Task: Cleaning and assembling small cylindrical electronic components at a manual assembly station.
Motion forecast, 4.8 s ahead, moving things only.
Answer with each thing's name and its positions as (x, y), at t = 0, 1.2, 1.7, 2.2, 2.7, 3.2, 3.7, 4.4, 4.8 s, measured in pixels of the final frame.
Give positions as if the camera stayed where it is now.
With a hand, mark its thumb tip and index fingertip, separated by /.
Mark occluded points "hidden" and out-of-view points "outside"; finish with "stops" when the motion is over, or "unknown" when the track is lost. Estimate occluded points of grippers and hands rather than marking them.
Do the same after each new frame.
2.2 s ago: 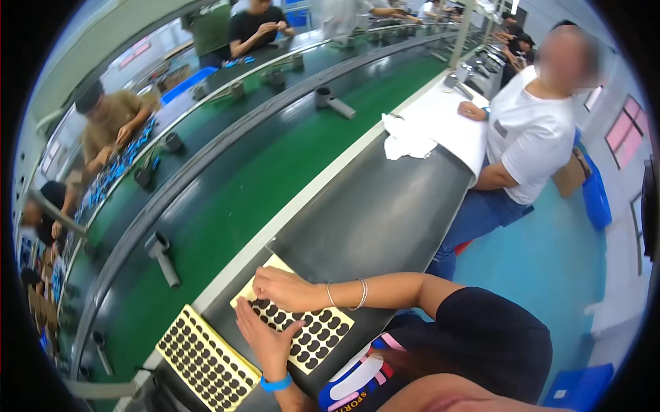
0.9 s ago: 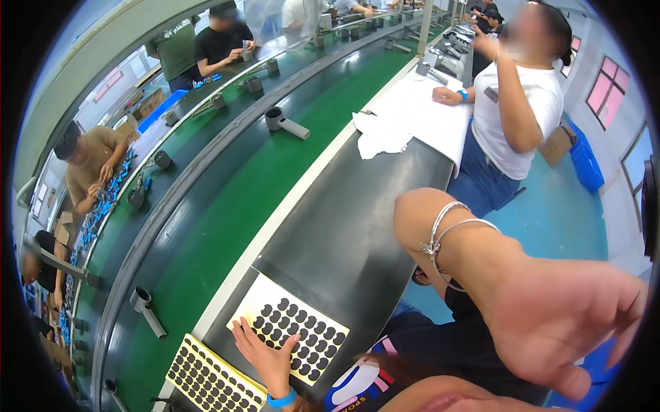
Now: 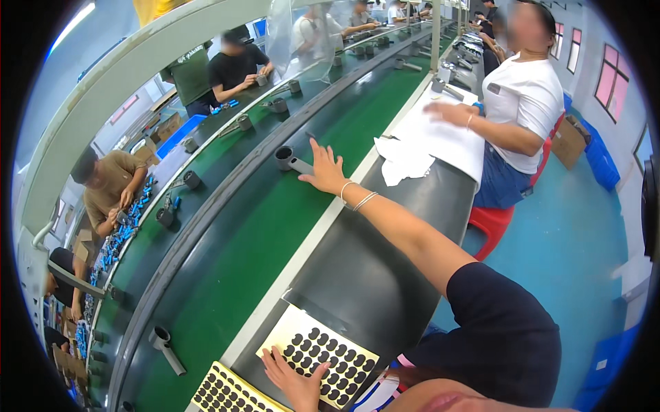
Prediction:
gray hair dryer housing: (293, 162) (284, 366) (279, 375) (282, 380) stops
black oval sticker: (310, 136) (257, 325) (309, 344) (318, 365) (320, 372) (319, 372) (320, 373) (323, 372) (326, 370)
left hand: (328, 368)/(272, 351) (307, 355)/(262, 343) (306, 361)/(284, 354) (319, 367)/(297, 356) (335, 377)/(306, 358) (332, 377)/(305, 358) (330, 376)/(307, 358) (330, 376)/(311, 358) (329, 373)/(313, 357)
right hand: (306, 170)/(315, 135) (309, 353)/(267, 337) (319, 339)/(312, 335) (327, 356)/(313, 334) (328, 362)/(315, 335) (327, 362)/(316, 336) stops

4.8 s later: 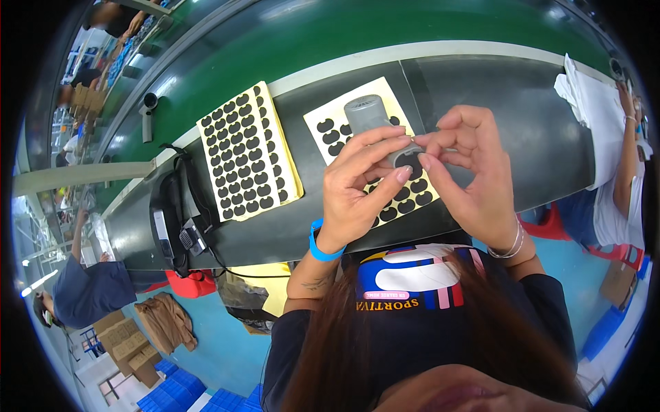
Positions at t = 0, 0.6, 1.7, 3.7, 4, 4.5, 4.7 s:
gray hair dryer housing: (379, 128) (374, 129) outside outside stops
black oval sticker: hidden hidden hidden (376, 111) (369, 88) hidden hidden
left hand: (403, 172)/(404, 138) (405, 173)/(406, 142) (373, 180)/(349, 133) (392, 170)/(355, 113) (383, 158)/(350, 108) (372, 149)/(345, 109) (370, 144)/(344, 108)
right hand: (427, 160)/(443, 121) (428, 158)/(443, 118) (422, 7)/outside (386, 110)/(392, 100) (382, 88)/(382, 84) (548, 32)/(566, 30) (544, 34)/(558, 31)

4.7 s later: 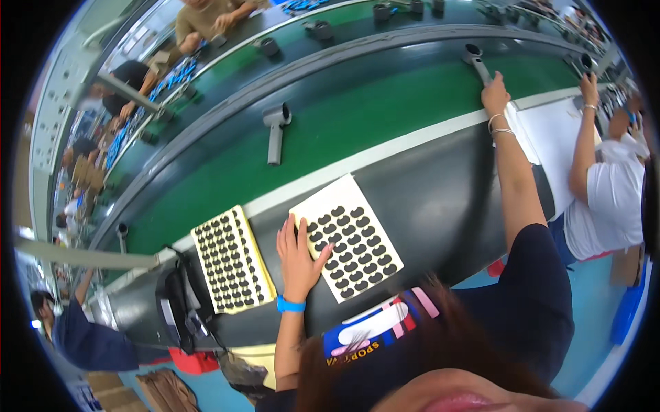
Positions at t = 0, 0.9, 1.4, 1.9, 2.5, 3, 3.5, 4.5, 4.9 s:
gray hair dryer housing: (478, 65) (293, 225) (285, 234) (289, 234) (288, 231) (285, 230) (284, 230) (287, 233) (266, 238)
black oval sticker: hidden (326, 161) (345, 224) (341, 245) (341, 245) (339, 245) (342, 246) (350, 246) (323, 241)
left hand: (328, 247)/(303, 221) (327, 234)/(300, 199) (331, 247)/(317, 222) (343, 260)/(333, 231) (341, 258)/(333, 230) (338, 257)/(333, 233) (341, 258)/(335, 233) (347, 253)/(344, 233) (313, 246)/(313, 228)
right hand: (482, 82)/(495, 71) (331, 217)/(324, 171) (359, 223)/(357, 211) (354, 241)/(359, 196) (354, 242)/(363, 202) (353, 242)/(362, 204) (355, 243)/(361, 207) (362, 240)/(364, 205) (339, 242)/(318, 212)

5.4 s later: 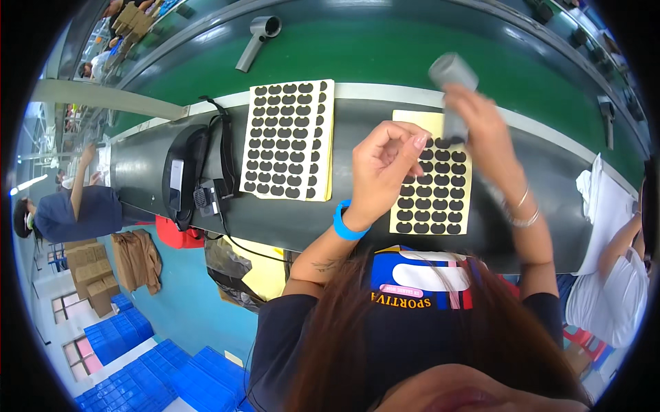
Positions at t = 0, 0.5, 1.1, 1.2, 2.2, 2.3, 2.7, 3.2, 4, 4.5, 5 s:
gray hair dryer housing: (454, 91) (507, 53) stops
gray hair dryer housing: (607, 118) (607, 118) (607, 118) (607, 118) (594, 102) (590, 107) (521, 233) (488, 244) (502, 241) (500, 234) (495, 229)
black oval sticker: hidden (448, 144) (448, 148) (447, 150) (612, 107) (622, 105) (483, 150) (478, 227) (469, 224) stops
left hand: (419, 143)/(415, 146) (417, 197)/(416, 155) (429, 196)/(427, 142) (427, 195)/(426, 142) (420, 182)/(421, 149) (420, 180)/(420, 147) (448, 191)/(453, 144) (447, 212)/(459, 185) (451, 225)/(466, 196) stops
right hand: (473, 122)/(449, 97) (503, 90)/(497, 73) (453, 150)/(457, 145) (451, 154)/(454, 151) (595, 112)/(615, 119) (592, 110)/(616, 112) (462, 187)/(494, 164) (485, 225)/(510, 199) (476, 224)/(510, 189) stops

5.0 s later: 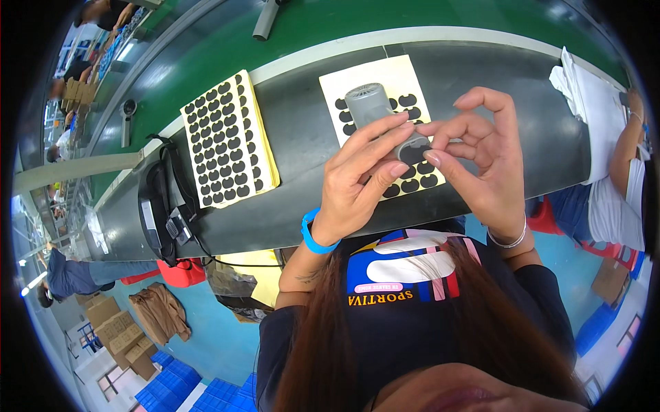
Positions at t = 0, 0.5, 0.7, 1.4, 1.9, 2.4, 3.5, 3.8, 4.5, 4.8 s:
gray hair dryer housing: (378, 113) (383, 110) (384, 110) (378, 120) (339, 79) outside outside stops
gray hair dryer housing: hidden hidden hidden hidden outside outside outside outside outside (423, 50)
black oval sticker: (415, 153) (413, 153) (412, 154) (408, 160) (372, 137) hidden hidden hidden hidden hidden
black oval sticker: hidden hidden hidden hidden hidden (366, 95) (407, 88) (420, 69) (462, 6) outside
left hand: (403, 165)/(409, 129) (402, 165)/(408, 130) (400, 161)/(406, 131) (398, 162)/(406, 134) (365, 127)/(356, 110) (376, 161)/(355, 108) (386, 173)/(354, 111) (386, 173)/(354, 111) (387, 171)/(357, 109) (374, 160)/(350, 98)
right hand: (431, 156)/(456, 100) (430, 157)/(454, 103) (428, 158)/(450, 105) (441, 144)/(462, 89) (389, 103)/(356, 88) outside (420, 91)/(419, 82) (521, 15)/(523, 12) unknown

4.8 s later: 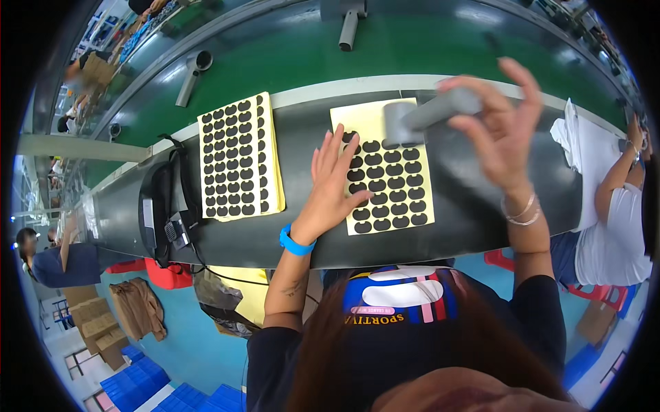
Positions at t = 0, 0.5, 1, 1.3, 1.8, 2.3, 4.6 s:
gray hair dryer housing: (425, 115) (365, 149) (373, 145) (372, 146) (373, 146) (371, 145) (357, 134)
black oval sticker: (493, 42) (408, 108) (404, 183) (397, 183) (395, 182) (393, 182) (349, 175)
left hand: (371, 194)/(358, 136) (377, 181)/(371, 148) (391, 192)/(390, 154) (390, 198)/(394, 161) (383, 191)/(392, 161) (383, 191)/(392, 161) (342, 146)/(336, 146)
right hand: (459, 113)/(501, 60) (426, 156)/(434, 120) (428, 183)/(441, 149) (420, 185)/(442, 143) (417, 185)/(440, 144) (416, 184)/(438, 146) (380, 161)/(354, 143)

